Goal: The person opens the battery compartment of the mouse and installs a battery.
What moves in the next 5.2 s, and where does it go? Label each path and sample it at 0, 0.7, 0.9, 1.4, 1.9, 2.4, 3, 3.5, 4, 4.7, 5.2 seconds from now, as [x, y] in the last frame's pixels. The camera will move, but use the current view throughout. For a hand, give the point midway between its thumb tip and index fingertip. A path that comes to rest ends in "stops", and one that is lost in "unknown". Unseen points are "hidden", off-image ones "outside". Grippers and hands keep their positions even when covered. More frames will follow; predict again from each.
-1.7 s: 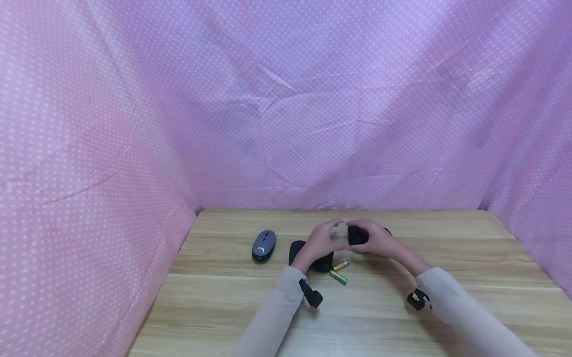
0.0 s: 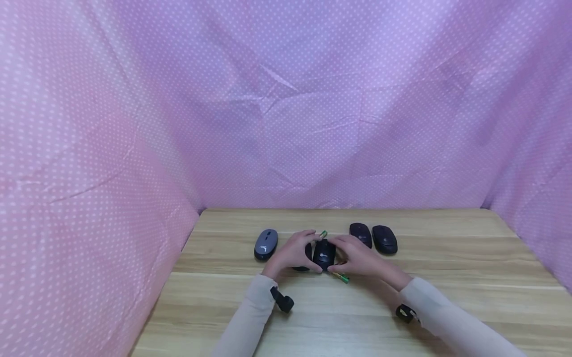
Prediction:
black mouse with red sensor light: [324, 255] [323, 255] [324, 255] [323, 252] [322, 240] [322, 227] [327, 223] [328, 223] [325, 222] [327, 224] [329, 227]
left hand: [321, 256] [322, 257] [322, 257] [322, 254] [322, 243] [325, 232] [323, 221] stops
right hand: [325, 256] [325, 257] [325, 256] [324, 253] [327, 243] [330, 228] [332, 221] [332, 213] stops

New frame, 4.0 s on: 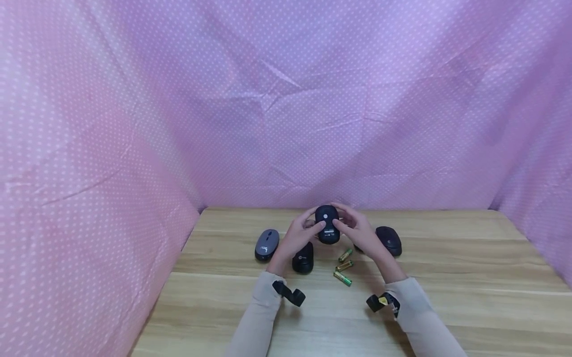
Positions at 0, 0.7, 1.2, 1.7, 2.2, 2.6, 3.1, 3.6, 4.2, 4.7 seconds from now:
black mouse with red sensor light: [327, 224] [329, 225] [330, 228] [331, 232] [331, 236] [321, 225] stops
black battery cover: [328, 211] [331, 213] [333, 212] [334, 214] [339, 210] [342, 215] [338, 231] [340, 236] [336, 234] [334, 232]
left hand: [322, 215] [323, 217] [325, 219] [327, 224] [328, 228] [316, 217] stops
right hand: [332, 214] [331, 215] [333, 216] [336, 219] [342, 218] [343, 223] [342, 234] [343, 238] [339, 235] [337, 233]

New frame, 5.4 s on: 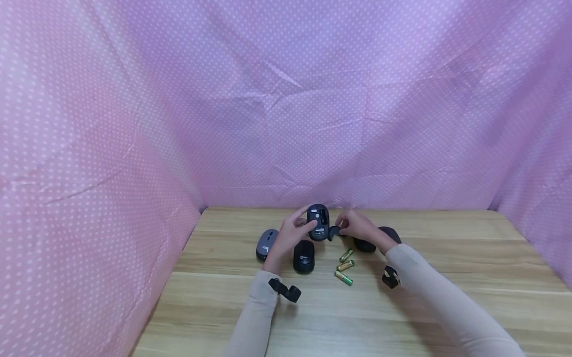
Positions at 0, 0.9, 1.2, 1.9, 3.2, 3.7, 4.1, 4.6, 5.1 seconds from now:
green and gold AA battery: [347, 255] [347, 255] [347, 255] [347, 255] [344, 252] [339, 252] [334, 247] [336, 236] [338, 227]
right hand: [337, 231] [338, 230] [340, 234] [343, 253] [338, 259] [334, 257] [331, 250] [331, 238] [334, 223]

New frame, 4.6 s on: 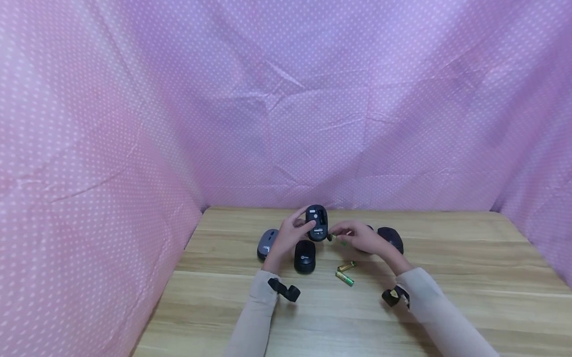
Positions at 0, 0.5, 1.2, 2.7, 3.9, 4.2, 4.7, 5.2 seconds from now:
black mouse with red sensor light: [316, 222] [317, 223] [322, 223] [327, 223] stops
green and gold AA battery: [337, 236] [340, 227] [338, 219] [335, 213] [334, 217] stops
left hand: [311, 214] [311, 215] [315, 215] [324, 214] stops
right hand: [332, 237] [336, 223] [337, 216] [335, 211] [336, 211] [336, 209] [335, 212] [335, 213]

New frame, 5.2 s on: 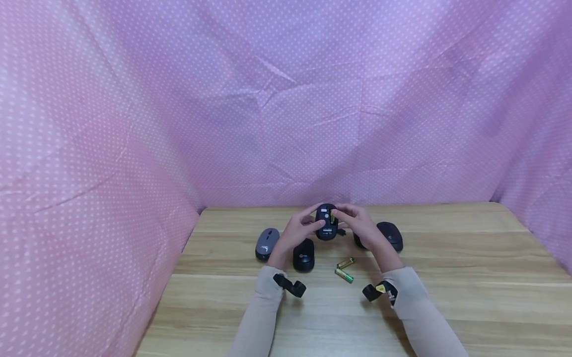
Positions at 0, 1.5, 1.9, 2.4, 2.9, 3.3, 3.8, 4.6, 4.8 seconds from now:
black mouse with red sensor light: [327, 221] [329, 225] [329, 227] [331, 227] [329, 227] [326, 226] [322, 225] [316, 222] [316, 222]
right hand: [332, 211] [333, 214] [334, 215] [335, 214] [334, 214] [331, 213] [328, 215] [332, 223] [334, 226]

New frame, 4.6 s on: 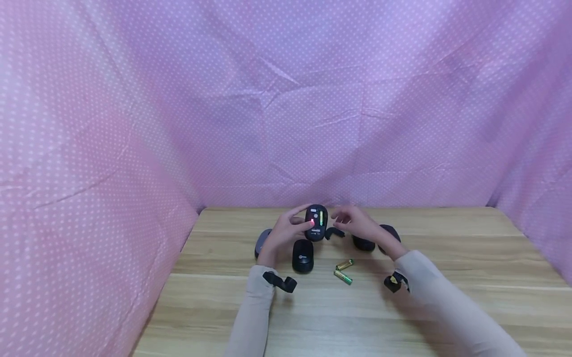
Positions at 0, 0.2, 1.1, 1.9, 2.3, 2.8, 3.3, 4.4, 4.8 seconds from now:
right hand: [332, 223] [334, 227] [334, 231] [333, 235] [333, 235] [330, 238] [328, 240] [329, 235] [335, 230]

